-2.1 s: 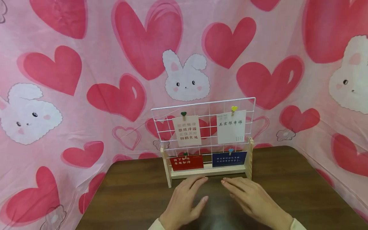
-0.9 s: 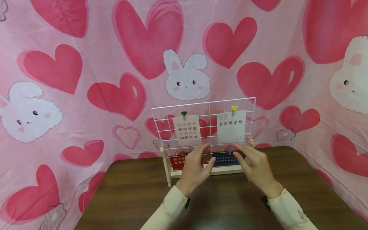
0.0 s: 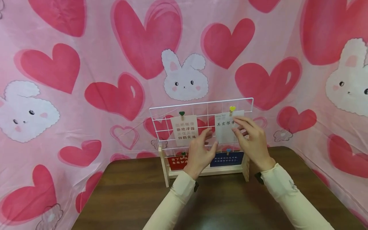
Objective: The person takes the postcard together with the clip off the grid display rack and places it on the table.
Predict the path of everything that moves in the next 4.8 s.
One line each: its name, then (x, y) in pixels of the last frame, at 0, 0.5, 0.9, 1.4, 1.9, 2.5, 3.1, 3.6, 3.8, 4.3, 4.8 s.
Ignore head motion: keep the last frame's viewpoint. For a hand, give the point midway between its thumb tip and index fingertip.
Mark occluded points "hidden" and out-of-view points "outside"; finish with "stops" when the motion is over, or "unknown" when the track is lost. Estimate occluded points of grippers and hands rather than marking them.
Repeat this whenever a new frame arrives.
white postcard with black text: (228, 128) (228, 128) (228, 128) (228, 128) (229, 128) (228, 127) (227, 129) (231, 134) (232, 135) (231, 148) (233, 162)
wooden clip with yellow heart: (232, 111) (232, 111) (232, 109) (231, 108) (230, 109) (231, 108) (234, 107) (244, 111) (248, 114) (257, 127) (260, 142)
left hand: (216, 136) (217, 130) (217, 128) (219, 127) (218, 127) (218, 127) (216, 128) (221, 134) (221, 135) (220, 147) (222, 159)
right hand: (234, 125) (232, 110) (231, 108) (231, 106) (232, 105) (233, 104) (235, 102) (245, 107) (251, 111) (260, 126) (263, 141)

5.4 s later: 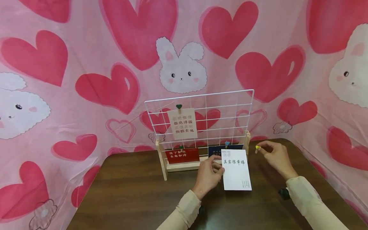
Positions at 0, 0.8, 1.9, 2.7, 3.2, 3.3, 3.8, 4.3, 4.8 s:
white postcard with black text: (236, 169) (244, 185) (256, 195) (261, 196) stops
wooden clip with yellow heart: (257, 149) (255, 157) (256, 163) (254, 162) (253, 163) (253, 163) (254, 164) (257, 166) (269, 170)
left hand: (225, 166) (233, 184) (243, 195) (245, 196) (246, 197) (246, 197) (246, 198) (245, 198) (222, 174)
right hand: (259, 148) (257, 157) (260, 162) (258, 162) (257, 162) (256, 162) (257, 163) (258, 167) (268, 168)

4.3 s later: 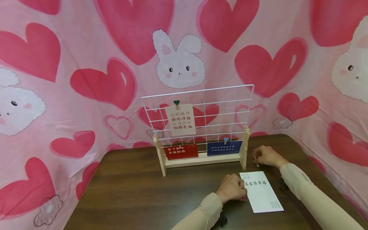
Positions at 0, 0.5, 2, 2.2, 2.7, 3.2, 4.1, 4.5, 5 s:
white postcard with red text: (181, 120) (181, 120) (181, 120) (181, 120) (181, 120) (181, 120) (182, 122) (183, 124) (185, 129)
wooden clip with yellow heart: (256, 163) (269, 167) stops
wooden clip with green heart: (177, 104) (177, 104) (177, 104) (177, 104) (177, 104) (177, 103) (178, 104) (179, 102) (192, 101)
left hand: (243, 194) (221, 171) (169, 128) (170, 127) (171, 125) (170, 123) (172, 124) (172, 126) (175, 131)
right hand: (258, 163) (268, 164) (193, 110) (185, 106) (179, 99) (175, 99) (176, 102) (178, 99) (192, 99)

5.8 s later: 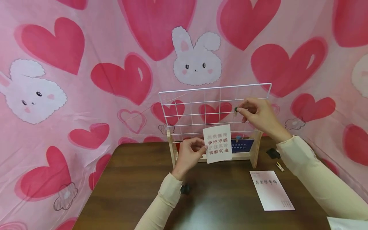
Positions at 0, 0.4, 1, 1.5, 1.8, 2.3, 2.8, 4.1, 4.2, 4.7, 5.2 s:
white postcard with red text: (218, 144) (220, 149) (227, 163) (231, 173) (232, 178) (237, 189) (241, 190) (245, 189) (246, 189) (245, 189) (242, 193)
wooden clip with green heart: (236, 111) (249, 118) (265, 132) (275, 142) (276, 148) (280, 156) (285, 160) (286, 165) stops
left hand: (208, 146) (209, 150) (217, 164) (221, 172) (223, 176) (224, 175) (229, 177) (232, 178) (233, 178) (233, 180) (217, 169)
right hand: (238, 109) (251, 117) (268, 131) (278, 141) (280, 146) (283, 155) (288, 158) (289, 162) (289, 162) (289, 162) (291, 155)

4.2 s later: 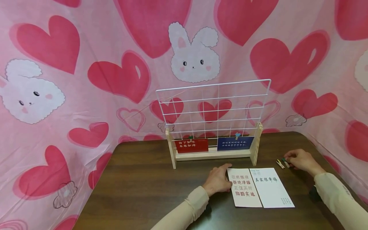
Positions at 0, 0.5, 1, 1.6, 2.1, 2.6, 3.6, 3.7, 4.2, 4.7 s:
left hand: (232, 176) (232, 178) (216, 167) (183, 150) (177, 147) (179, 146) (183, 149) (182, 149) (178, 146) (177, 145)
right hand: (290, 160) (290, 160) (291, 152) (269, 135) (234, 140) (207, 144) (190, 138) stops

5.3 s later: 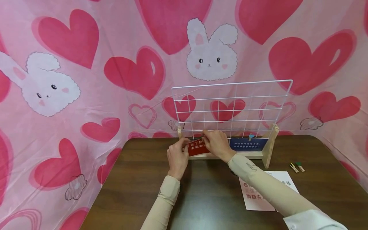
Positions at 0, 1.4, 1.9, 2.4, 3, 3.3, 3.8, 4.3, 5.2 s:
red postcard: (199, 148) (203, 153) (205, 159) (205, 164) (207, 170) (207, 171) (207, 172) (207, 172) (214, 172)
wooden clip with green heart: (203, 137) (211, 134) (227, 133) (250, 138) (281, 140) (292, 144) (304, 152) (307, 158) (309, 166)
left hand: (188, 143) (186, 144) (188, 148) (189, 152) (190, 157) (191, 158) (191, 158) (192, 159) (198, 160)
right hand: (202, 137) (211, 133) (230, 133) (254, 136) (285, 139) (298, 143) (308, 149) (312, 156) (315, 164)

